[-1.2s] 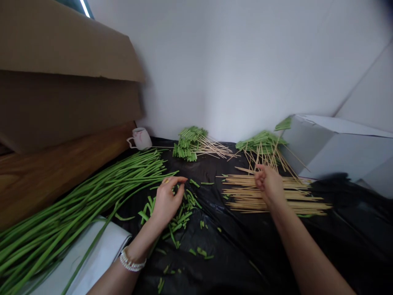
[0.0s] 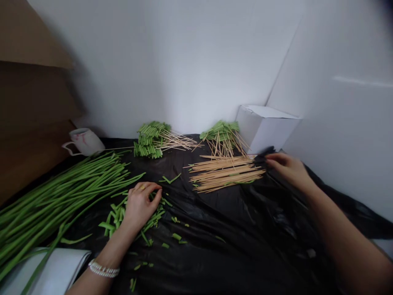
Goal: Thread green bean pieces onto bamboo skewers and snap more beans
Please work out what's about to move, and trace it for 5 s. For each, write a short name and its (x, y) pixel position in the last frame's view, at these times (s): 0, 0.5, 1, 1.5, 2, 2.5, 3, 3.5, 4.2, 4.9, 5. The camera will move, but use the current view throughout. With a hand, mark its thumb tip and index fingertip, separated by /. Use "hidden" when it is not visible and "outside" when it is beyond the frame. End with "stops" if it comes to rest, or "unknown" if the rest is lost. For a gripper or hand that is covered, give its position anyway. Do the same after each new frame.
smartphone: (284, 179) (284, 179) (290, 179) (309, 165) (262, 167) (249, 178) (246, 176) (246, 177) (241, 175) stops
left hand: (161, 190)/(161, 190) (160, 190)/(160, 190) (160, 190)/(160, 190) (184, 188)/(184, 185) (238, 159)/(261, 158) (230, 164)/(255, 170) (226, 163)/(252, 170) (228, 164)/(251, 169) (223, 163)/(246, 168) (222, 162)/(246, 164) (222, 162)/(245, 163)
right hand: (266, 162)/(265, 160) (293, 192)/(300, 181) (293, 186)/(305, 176) (298, 172)/(323, 155) (251, 174)/(270, 155) (256, 203)/(247, 190) (259, 193)/(252, 177) (246, 199)/(240, 183) (251, 195)/(246, 180) (238, 198)/(261, 166) (235, 198)/(260, 165)

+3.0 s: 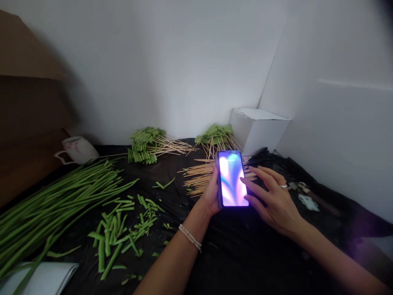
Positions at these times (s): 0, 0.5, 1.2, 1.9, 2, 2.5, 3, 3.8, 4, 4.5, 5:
smartphone: (233, 179) (233, 181) (229, 178) (228, 177) (229, 177) (226, 173) (233, 170) (283, 176) (282, 179) (279, 180) (274, 181)
left hand: (216, 166)/(243, 173) (219, 167)/(242, 172) (214, 166)/(237, 170) (212, 165)/(237, 167) (213, 166)/(236, 166) (211, 166)/(230, 162) (215, 167)/(230, 162) (218, 169)/(233, 168) (218, 169)/(233, 168) (219, 169)/(232, 167) (217, 169)/(229, 167)
right hand: (248, 195)/(241, 180) (237, 202)/(230, 186) (242, 198)/(236, 182) (229, 202)/(250, 169) (226, 202)/(249, 168) (221, 193)/(245, 163) (238, 185)/(260, 156) (278, 187)/(305, 169) (276, 189)/(301, 171) (271, 188)/(271, 171) (250, 225)/(244, 206)

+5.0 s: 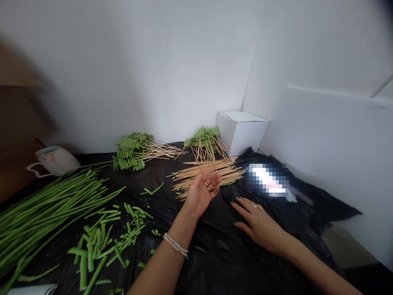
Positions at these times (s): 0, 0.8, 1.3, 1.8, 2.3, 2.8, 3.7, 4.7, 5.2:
bamboo skewer: hidden hidden hidden hidden hidden (184, 195) (189, 202) (177, 194) (170, 192)
left hand: (203, 171)/(215, 169) (168, 165)/(171, 163) (136, 186)/(139, 188) (136, 193)/(139, 195) (139, 199)/(147, 186) (115, 195)/(122, 191) (117, 232)/(123, 208) (133, 220)/(141, 214) (134, 204)/(135, 202)
right hand: (237, 223)/(232, 205) (168, 191)/(170, 189) (177, 178)/(175, 180) (184, 184)/(186, 189) (180, 184)/(176, 185) (161, 206)/(158, 206) (161, 214)/(164, 213) (161, 206)/(149, 199) (163, 195)/(154, 189)

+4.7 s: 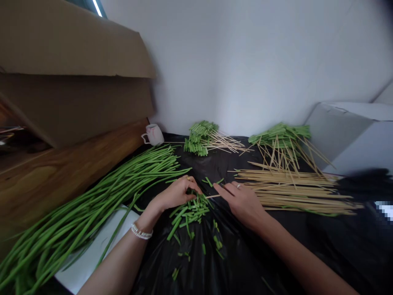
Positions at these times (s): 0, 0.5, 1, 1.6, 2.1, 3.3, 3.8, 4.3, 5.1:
bamboo skewer: (244, 193) (240, 188) (212, 199) (218, 178) (249, 198) (256, 201) (255, 203) (253, 204) (247, 207)
green bean piece: hidden (199, 183) (198, 177) (186, 166) (207, 182) (200, 174) (201, 174) (201, 177) (214, 189)
left hand: (198, 198)/(204, 196) (201, 184)/(202, 183) (199, 182)/(202, 181) (188, 168)/(189, 165) (208, 186)/(209, 183) (200, 177)/(201, 174) (201, 179)/(201, 176) (202, 180)/(202, 178) (216, 195)/(215, 193)
right hand: (224, 197)/(215, 185) (231, 188)/(223, 179) (212, 223)/(199, 213) (224, 190)/(217, 193) (231, 192)/(221, 181) (234, 190)/(223, 180) (233, 193)/(222, 182) (230, 195)/(221, 185) (223, 197)/(218, 193)

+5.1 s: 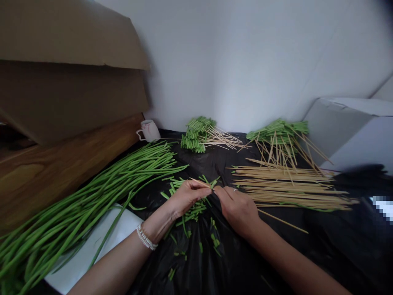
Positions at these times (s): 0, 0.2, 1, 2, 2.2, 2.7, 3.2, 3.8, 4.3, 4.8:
bamboo skewer: (244, 204) (237, 196) (243, 193) (242, 194) (243, 194) (243, 195) (243, 197) (242, 199) (239, 199) (243, 195)
green bean piece: hidden hidden hidden (189, 169) (190, 169) (189, 169) (190, 171) (192, 173) (205, 183) (211, 177)
left hand: (213, 192)/(212, 190) (208, 186)/(208, 184) (188, 186)/(188, 184) (190, 174)/(191, 168) (191, 174)/(191, 168) (189, 173)/(190, 167) (191, 175)/(191, 169) (193, 176)/(192, 175) (204, 185)/(204, 182) (193, 187)/(187, 191)
right hand: (220, 195)/(215, 190) (222, 193)/(217, 185) (228, 188)/(223, 182) (226, 190)/(221, 183) (227, 190)/(220, 182) (227, 191)/(220, 183) (227, 191)/(219, 184) (226, 192)/(219, 185) (223, 193)/(217, 186) (228, 189)/(221, 182)

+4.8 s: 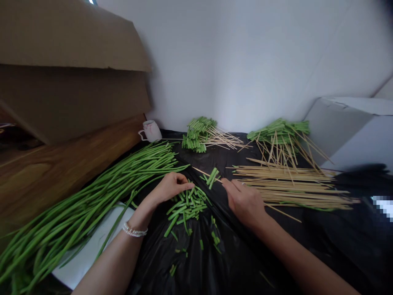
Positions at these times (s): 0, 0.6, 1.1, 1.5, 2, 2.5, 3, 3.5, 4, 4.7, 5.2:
green bean piece: hidden (195, 173) (191, 170) (191, 170) (191, 171) (191, 173) (202, 180) (212, 174) (211, 175) (209, 176) (208, 178)
left hand: (194, 186)/(188, 190) (196, 177)/(194, 178) (190, 172)/(193, 169) (191, 171)/(194, 170) (193, 172)/(194, 171) (193, 174)/(196, 173) (203, 182)/(202, 182) (195, 176)/(196, 176) (190, 188)/(197, 186) (193, 175)/(194, 169) (191, 172)/(194, 168)

